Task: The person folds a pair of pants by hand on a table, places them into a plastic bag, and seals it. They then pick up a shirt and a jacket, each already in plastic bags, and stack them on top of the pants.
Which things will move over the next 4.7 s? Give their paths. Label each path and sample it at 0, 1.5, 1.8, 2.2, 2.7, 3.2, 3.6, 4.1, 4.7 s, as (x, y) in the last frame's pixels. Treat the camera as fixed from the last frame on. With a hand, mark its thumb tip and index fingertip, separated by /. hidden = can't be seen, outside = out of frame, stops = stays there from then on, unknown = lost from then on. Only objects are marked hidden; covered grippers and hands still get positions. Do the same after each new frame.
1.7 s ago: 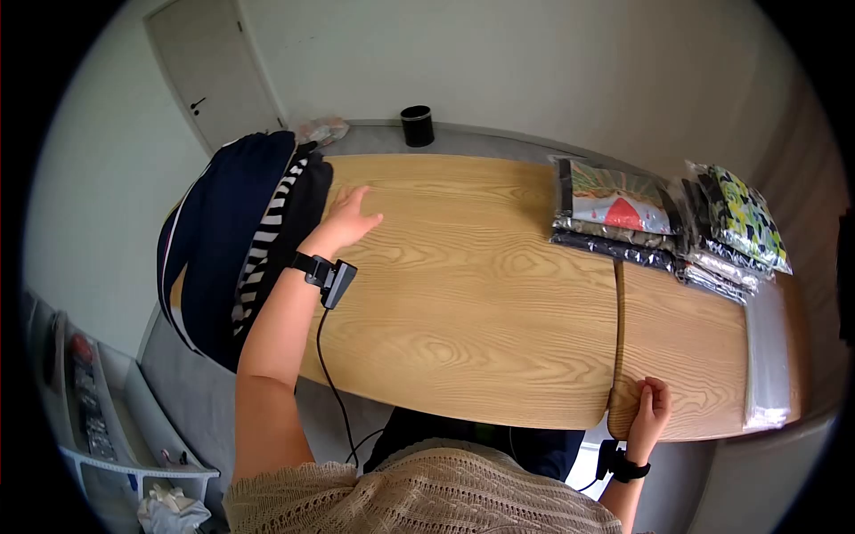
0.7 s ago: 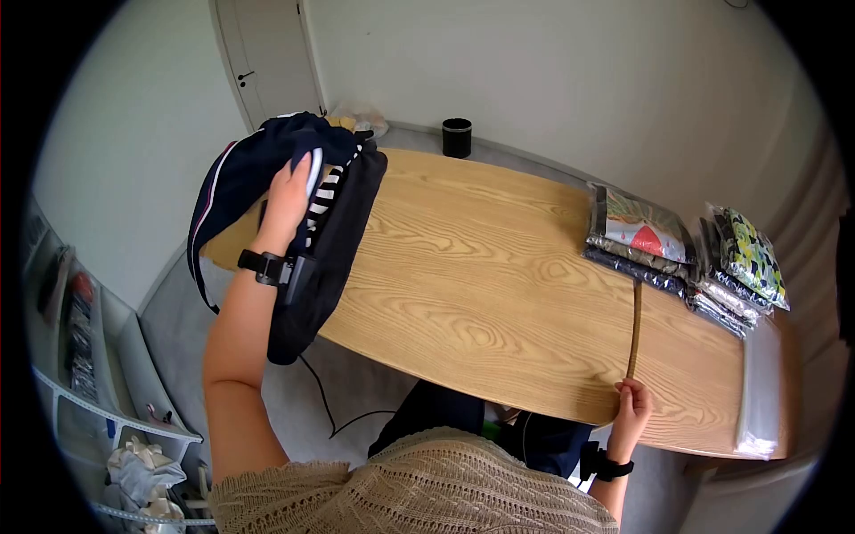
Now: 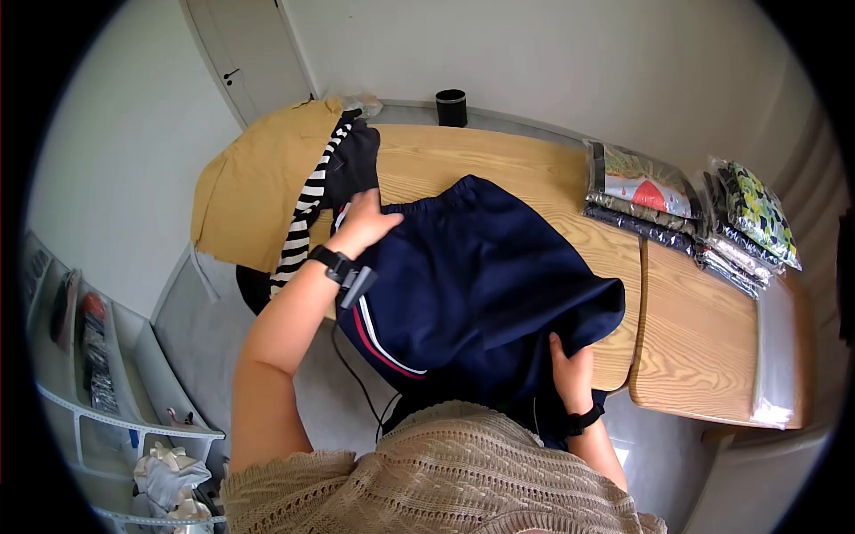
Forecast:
navy track pants with side stripes: (474, 280) hidden hidden outside outside (685, 517) outside outside outside

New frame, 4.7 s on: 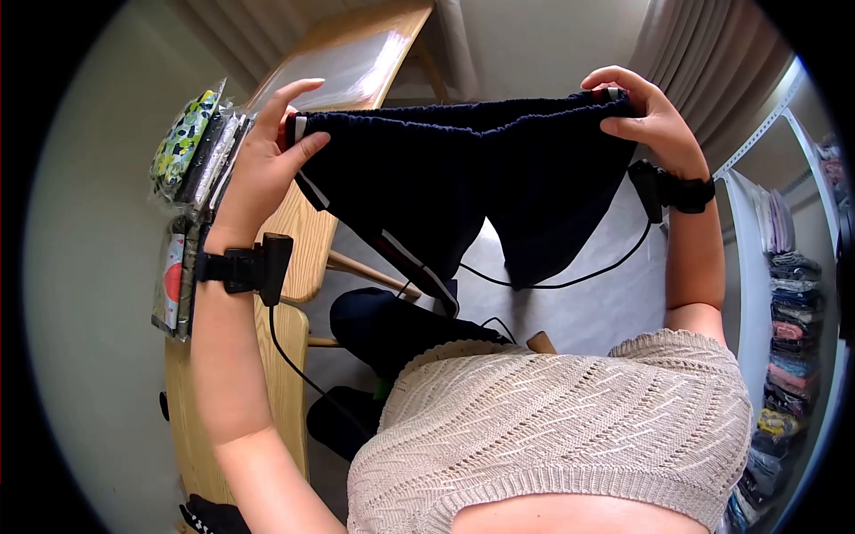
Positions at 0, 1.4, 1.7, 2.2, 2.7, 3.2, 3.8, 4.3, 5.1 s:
navy track pants with side stripes: (468, 180) (483, 312) (442, 236) (420, 151) (453, 173) (543, 283) (484, 232) (522, 181) (491, 222)
left hand: (325, 132)/(326, 109) (367, 193)/(385, 158) (343, 114)/(346, 99) (344, 94)/(327, 95) (302, 148)/(301, 135) (449, 139)/(447, 50) (399, 116)/(363, 13) (482, 203)/(446, 148) (466, 159)/(445, 114)
right hand: (601, 120)/(587, 86) (505, 156)/(477, 133) (435, 103)/(414, 84) (451, 83)/(451, 78) (582, 92)/(573, 80) (527, 104)/(466, 82) (464, 103)/(435, 62) (517, 76)/(502, 44) (459, 131)/(469, 95)

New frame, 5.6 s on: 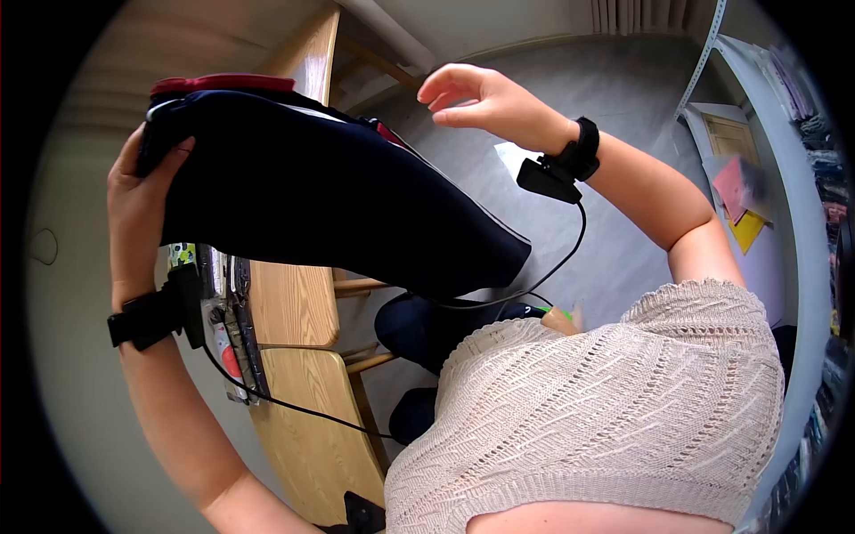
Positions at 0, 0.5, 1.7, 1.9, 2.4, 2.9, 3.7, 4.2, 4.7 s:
navy track pants with side stripes: (321, 194) (258, 183) (261, 293) (296, 355) (318, 400) (313, 378) (310, 443) (314, 467) (314, 467)
dark gray garment: (358, 514) (358, 514) (358, 514) (358, 514) (358, 514) (358, 514) (358, 514) outside outside
right hand: (437, 117)/(424, 97) (468, 184)/(459, 167) (460, 97)/(461, 97) (415, 41)/(414, 37) (240, 177)/(241, 157) (261, 196)/(261, 171) (247, 262)/(233, 245) (339, 441)/(320, 439) (344, 437)/(326, 446)

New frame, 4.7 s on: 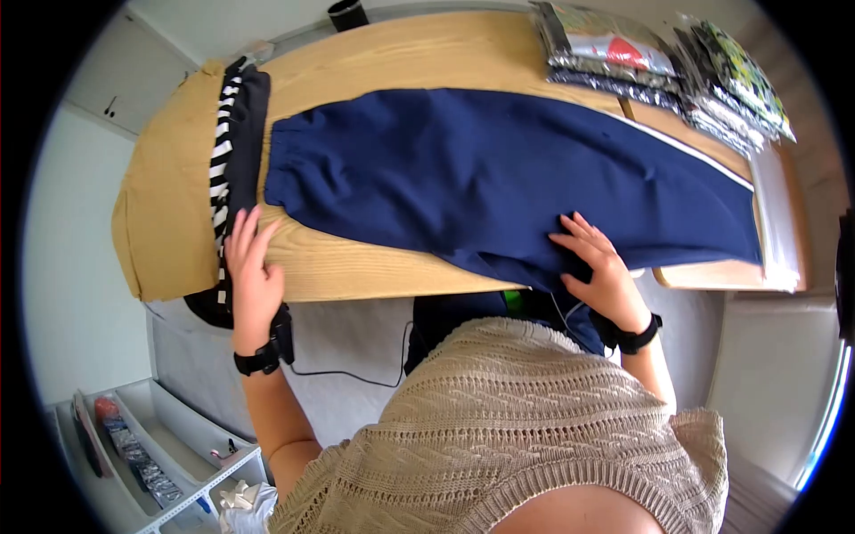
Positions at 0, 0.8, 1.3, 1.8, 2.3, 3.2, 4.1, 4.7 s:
navy track pants with side stripes: (501, 180) (557, 187) (546, 197) (503, 186) (497, 188) (576, 200) (521, 203) (513, 181)
left hand: (265, 261)/(275, 217) (515, 230)/(533, 160) (465, 321)/(515, 297) (285, 168)/(270, 182) (258, 201)/(262, 181) (458, 301)/(496, 266) (397, 272)/(423, 252) (429, 197)/(404, 208)
right hand: (572, 273)/(558, 233) (595, 215)/(601, 225) (568, 292)/(569, 269) (556, 297)/(538, 257) (557, 297)/(539, 262) (558, 291)/(553, 261) (663, 265)/(653, 247) (581, 231)/(588, 201)

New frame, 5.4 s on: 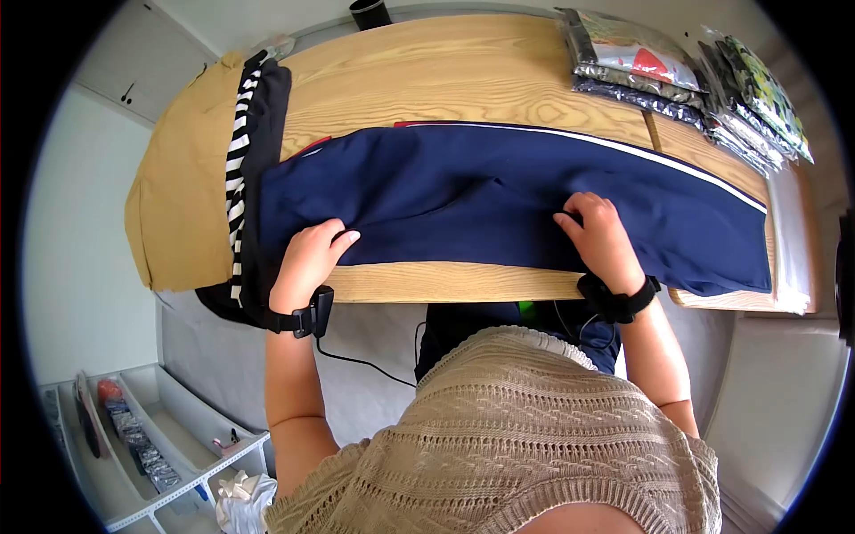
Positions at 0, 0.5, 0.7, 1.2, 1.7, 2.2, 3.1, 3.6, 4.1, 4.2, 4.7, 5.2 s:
navy track pants with side stripes: (501, 194) (601, 201) (601, 201) (603, 210) (623, 216) (618, 214) (587, 205) (583, 205) (633, 215) (629, 213) (610, 212) (597, 207)
left hand: (353, 231)/(336, 234) (514, 253)/(526, 219) stops
right hand: (562, 214)/(571, 209) (627, 236)/(627, 228) (744, 248)/(744, 244) (759, 263)/(763, 268) (759, 254)/(763, 244) (689, 299)/(701, 281) (760, 273)/(770, 270) (767, 267)/(773, 264) (716, 301)/(726, 281) (702, 302)/(711, 289) (711, 260)/(716, 261) (761, 274)/(771, 271)

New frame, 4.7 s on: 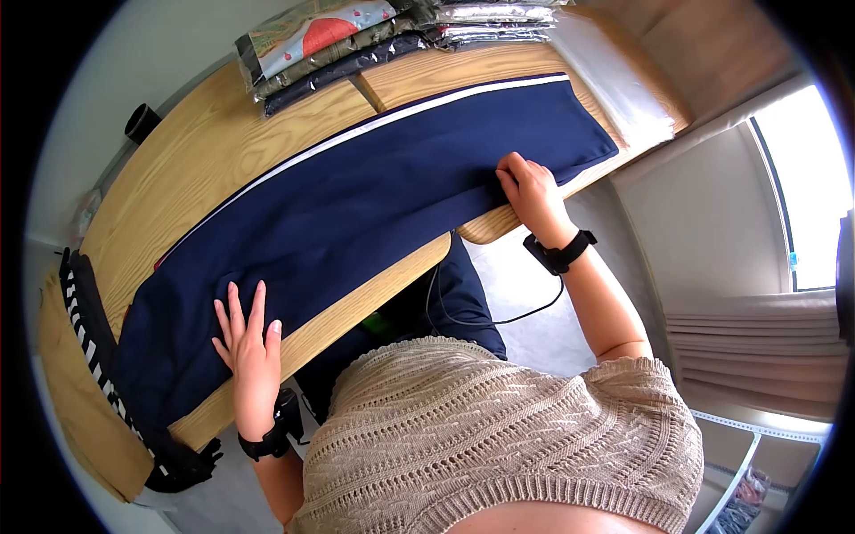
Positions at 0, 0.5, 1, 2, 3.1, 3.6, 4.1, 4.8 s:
navy track pants with side stripes: (354, 207) (361, 200) (356, 202) (308, 234) (359, 201) (362, 198) (347, 203) (295, 243)
left hand: (272, 321)/(259, 283) (267, 322)/(253, 284) (266, 323)/(254, 287) (268, 324)/(255, 287) (334, 278)/(318, 243) unknown
right hand: (498, 171)/(505, 168) (588, 136)/(600, 125) (587, 125)/(593, 133) (409, 200)/(402, 172) (578, 139)/(578, 140) (540, 149)/(528, 144) (501, 167)/(506, 151) (458, 230)/(423, 184)

